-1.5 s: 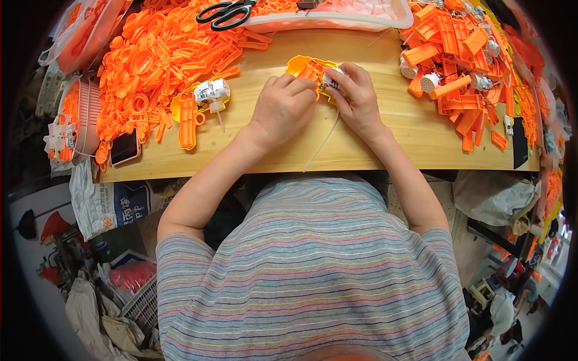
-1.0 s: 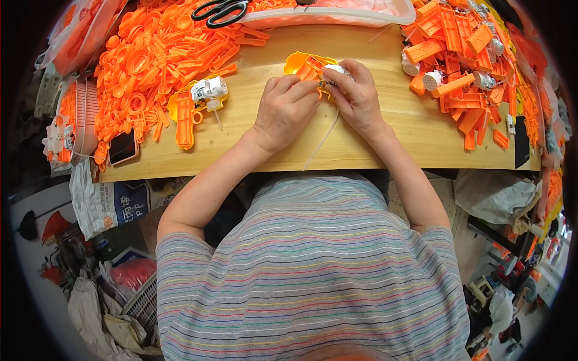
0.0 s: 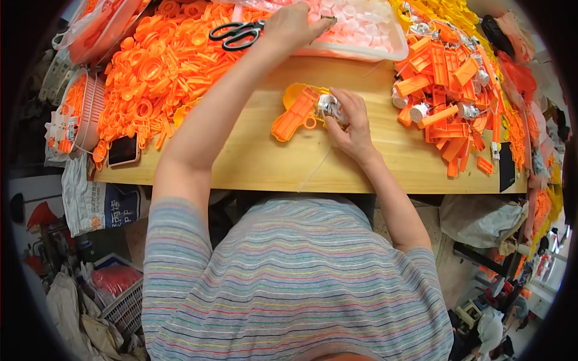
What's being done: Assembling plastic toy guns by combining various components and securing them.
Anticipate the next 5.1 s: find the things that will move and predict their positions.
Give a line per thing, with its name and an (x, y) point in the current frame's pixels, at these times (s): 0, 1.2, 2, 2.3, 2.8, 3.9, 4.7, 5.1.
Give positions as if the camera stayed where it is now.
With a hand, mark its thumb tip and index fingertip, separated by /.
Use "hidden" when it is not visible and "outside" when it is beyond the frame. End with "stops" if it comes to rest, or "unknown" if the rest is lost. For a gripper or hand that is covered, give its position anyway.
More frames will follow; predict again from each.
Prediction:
yellow and orange toy gun assembly: (309, 106) (319, 112) stops
battery pack tester: hidden (303, 60) (300, 60) (295, 60) (294, 59) (304, 42) (305, 57) (302, 58)
left hand: (326, 19)/(307, 18) (327, 80)/(306, 65) (326, 77)/(305, 66) (322, 76)/(302, 68) (322, 74)/(299, 64) (326, 44)/(309, 45) (325, 58)/(309, 60) (324, 58)/(310, 59)
right hand: (332, 118)/(333, 91) (322, 135)/(329, 130) stops

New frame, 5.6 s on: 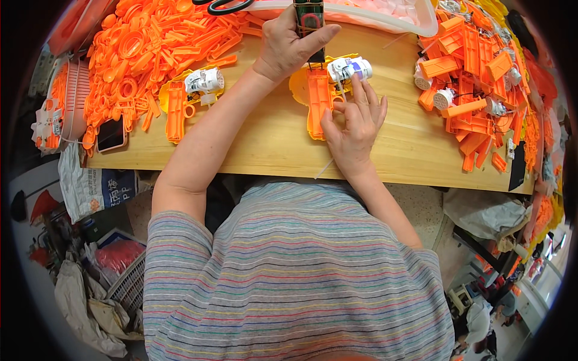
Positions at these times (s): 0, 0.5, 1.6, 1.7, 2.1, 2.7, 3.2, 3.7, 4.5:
yellow and orange toy gun assembly: (327, 85) (325, 86) (325, 81) (321, 74) stops
battery pack tester: (311, 23) (308, 22) outside stops
black-handled scissors: (229, 4) (229, 4) outside outside (228, 26) (278, 179) (283, 171) outside outside
left hand: (337, 28)/(315, 24) (339, 36)/(320, 23) outside outside (220, 44)/(212, 24) (269, 199)/(273, 176) (274, 189)/(275, 172) (239, 4)/outside (305, 41)/(313, 37)
right hand: (330, 110)/(336, 109) (328, 111)/(335, 111) (322, 106)/(335, 103) (315, 98)/(331, 93) (324, 118)/(340, 116) (327, 148)/(333, 150) (331, 153)/(339, 156) (395, 7)/outside outside

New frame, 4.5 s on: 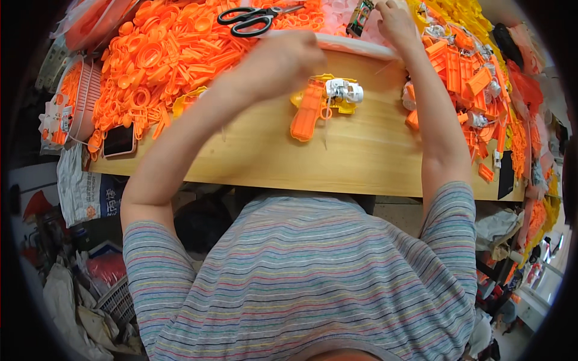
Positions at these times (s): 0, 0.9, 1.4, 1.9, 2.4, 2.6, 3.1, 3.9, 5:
yellow and orange toy gun assembly: (320, 98) (327, 88) (326, 89) (326, 89) (326, 89) (326, 89) (326, 89) (326, 89) (319, 93)
small translucent round cap: hidden (360, 111) (356, 117) (354, 118) (356, 117) (353, 116) (341, 116) (338, 114) (327, 100)
left hand: (310, 70)/(317, 66) (339, 105)/(339, 100) (343, 109)/(342, 108) (345, 111)/(342, 108) (345, 113)/(343, 110) (344, 112)/(342, 108) (336, 126)/(343, 105) (337, 123)/(343, 105) (318, 97)/(326, 87)
right hand: (382, 18)/(380, 9) (368, 115)/(364, 96) (362, 122)/(360, 100) (358, 124)/(358, 102) (358, 122)/(359, 102) (356, 120)/(358, 99) (347, 131)/(361, 106) (354, 126)/(354, 128) (352, 111)/(335, 85)

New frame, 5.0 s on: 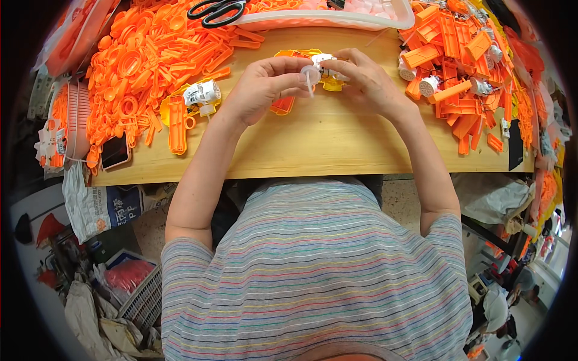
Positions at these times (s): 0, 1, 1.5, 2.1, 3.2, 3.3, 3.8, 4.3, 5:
yellow and orange toy gun assembly: (304, 70) (323, 67) (323, 66) (309, 69) (306, 78) (307, 80) (316, 86) (317, 86) (313, 98)
small translucent round cap: (310, 76) (339, 84) (340, 84) (337, 88) (341, 94) stops
left hand: (305, 75)/(312, 64) (331, 81)/(335, 71) (330, 79)/(333, 74) (330, 95)/(337, 87) (312, 115)/(320, 89) (313, 117)/(321, 91) (324, 127)/(333, 96) (326, 125)/(333, 97) (288, 37)/(261, 12)
right hand: (346, 86)/(323, 61) (342, 83)/(327, 60) (342, 82)/(326, 59) (346, 87)/(325, 66) outside outside outside outside (357, 2)/(343, 3)

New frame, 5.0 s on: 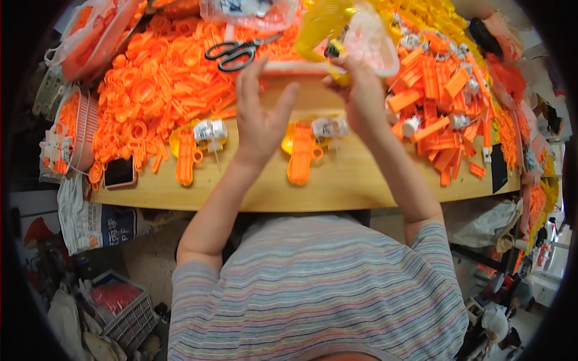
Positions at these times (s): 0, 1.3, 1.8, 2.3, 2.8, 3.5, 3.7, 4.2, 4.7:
yellow and orange toy gun assembly: (310, 141) (305, 154) (303, 154) (317, 149) (327, 150) (329, 154) (337, 155) (331, 149) (332, 145)
yellow toy gun shell half: (325, 32) (321, 128) (322, 129) (322, 152) (329, 158) (333, 161) (341, 163) (337, 155) (336, 151)
left hand: (292, 87)/(271, 63) (315, 142)/(313, 112) (313, 144)/(312, 112) (278, 116)/(296, 116) (288, 123)/(302, 120) (299, 125)/(309, 126) (326, 152)/(329, 132) (327, 167)/(329, 141) (326, 160)/(324, 142)
right hand: (349, 55)/(337, 55) (353, 138)/(349, 131) (350, 129)/(351, 125) (328, 157)/(348, 128) (335, 168)/(358, 131) (337, 176)/(365, 138) (335, 173)/(362, 136) (337, 159)/(360, 124) (353, 136)/(365, 147)

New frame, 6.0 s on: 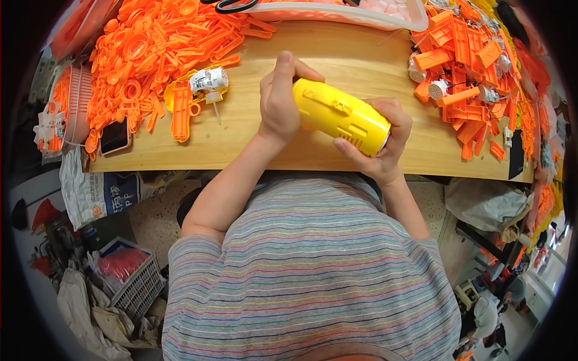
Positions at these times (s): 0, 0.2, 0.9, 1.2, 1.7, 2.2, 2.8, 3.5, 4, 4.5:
yellow and orange toy gun assembly: (338, 111) (336, 93) (340, 107) (348, 107) (343, 104) (331, 121) (348, 119) (368, 121) (373, 124) (360, 127)
yellow toy gun shell half: (336, 122) (342, 94) (351, 114) (361, 114) (354, 113) (342, 128) (355, 124) (375, 126) (378, 131) (366, 134)
left hand: (277, 53)/(315, 78) (287, 36)/(325, 59) (306, 74)/(306, 64) (308, 83)/(315, 65) (298, 48)/(315, 50) (278, 35)/(298, 76) (269, 47)/(299, 79) (344, 118)/(349, 107) (352, 140)/(368, 102) (287, 52)/(316, 74)
right hand: (335, 141)/(370, 106) (353, 107)/(381, 86) (345, 123)/(332, 101) (349, 121)/(353, 93) (360, 108)/(340, 100) (350, 103)/(314, 118) (333, 132)/(368, 94) (360, 132)/(369, 95) (343, 128)/(369, 93) (339, 138)/(385, 106)

